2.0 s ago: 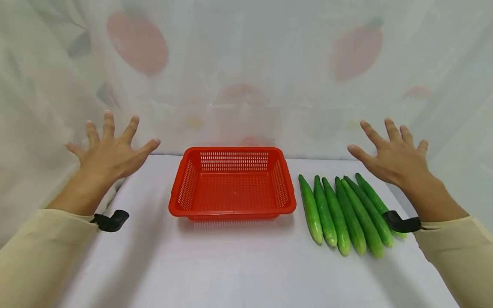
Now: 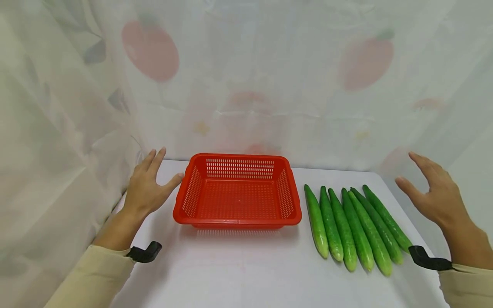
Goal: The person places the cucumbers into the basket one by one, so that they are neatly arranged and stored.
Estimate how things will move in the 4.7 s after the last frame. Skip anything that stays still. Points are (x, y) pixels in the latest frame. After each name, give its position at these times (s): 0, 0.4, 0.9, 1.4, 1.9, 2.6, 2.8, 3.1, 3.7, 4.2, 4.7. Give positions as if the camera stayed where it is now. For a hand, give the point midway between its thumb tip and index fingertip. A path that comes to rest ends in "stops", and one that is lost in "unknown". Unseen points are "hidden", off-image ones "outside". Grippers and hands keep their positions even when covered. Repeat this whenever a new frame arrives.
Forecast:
long green cucumber: (388, 219) (388, 219) (388, 219) (388, 219) (388, 219) (388, 219) (388, 219) (388, 219) (388, 218) (386, 216) (388, 209)
left hand: (166, 162) (174, 170) (184, 184) (186, 192) (189, 198) (188, 204) stops
right hand: (402, 166) (408, 171) (406, 179) (405, 185) (407, 195) (405, 207) (402, 210) (400, 215) (395, 225) (398, 227) (401, 222)

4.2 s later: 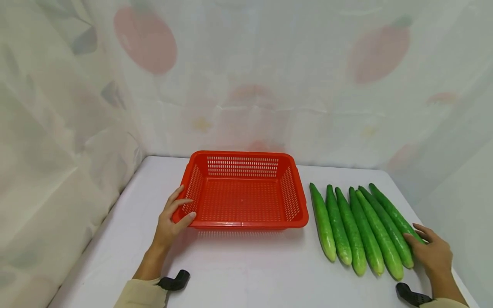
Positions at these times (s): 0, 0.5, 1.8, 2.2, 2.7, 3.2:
long green cucumber: (398, 218) (401, 211) (365, 186) (349, 183) (328, 182) (307, 180)
right hand: (410, 229) (413, 224) (382, 201) (366, 195) (346, 191) (327, 187)

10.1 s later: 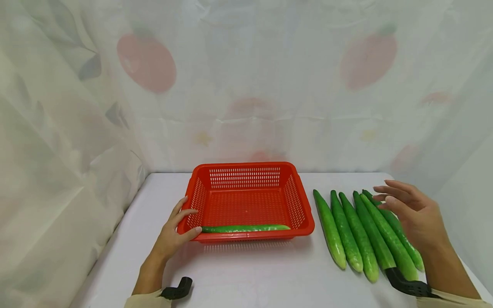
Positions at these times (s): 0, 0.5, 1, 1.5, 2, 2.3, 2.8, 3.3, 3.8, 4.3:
dark green curved cucumber: (394, 223) (394, 223) (394, 223) (394, 223) (394, 223) (394, 223) (394, 223) (397, 227) (400, 224) (404, 218)
right hand: (384, 192) (403, 199) (411, 206) (413, 214) (406, 224) (404, 228) (403, 232) (406, 234) (409, 233) (415, 228)

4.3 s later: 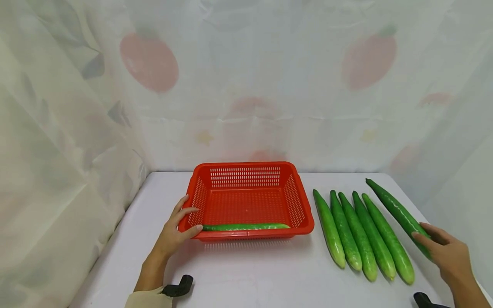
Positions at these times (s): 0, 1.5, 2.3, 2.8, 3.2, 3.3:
dark green curved cucumber: (402, 217) (374, 202) (344, 193) (322, 191) (303, 192) (299, 192)
right hand: (414, 228) (392, 214) (361, 204) (339, 198) (318, 196) (315, 196)

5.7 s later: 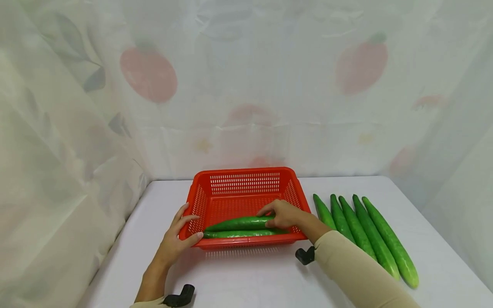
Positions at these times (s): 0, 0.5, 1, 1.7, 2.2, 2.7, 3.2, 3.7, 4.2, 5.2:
right hand: (256, 222) (253, 215) (269, 206) (300, 205) (328, 204) (354, 206) (382, 211) (398, 222) (401, 233) (398, 246)

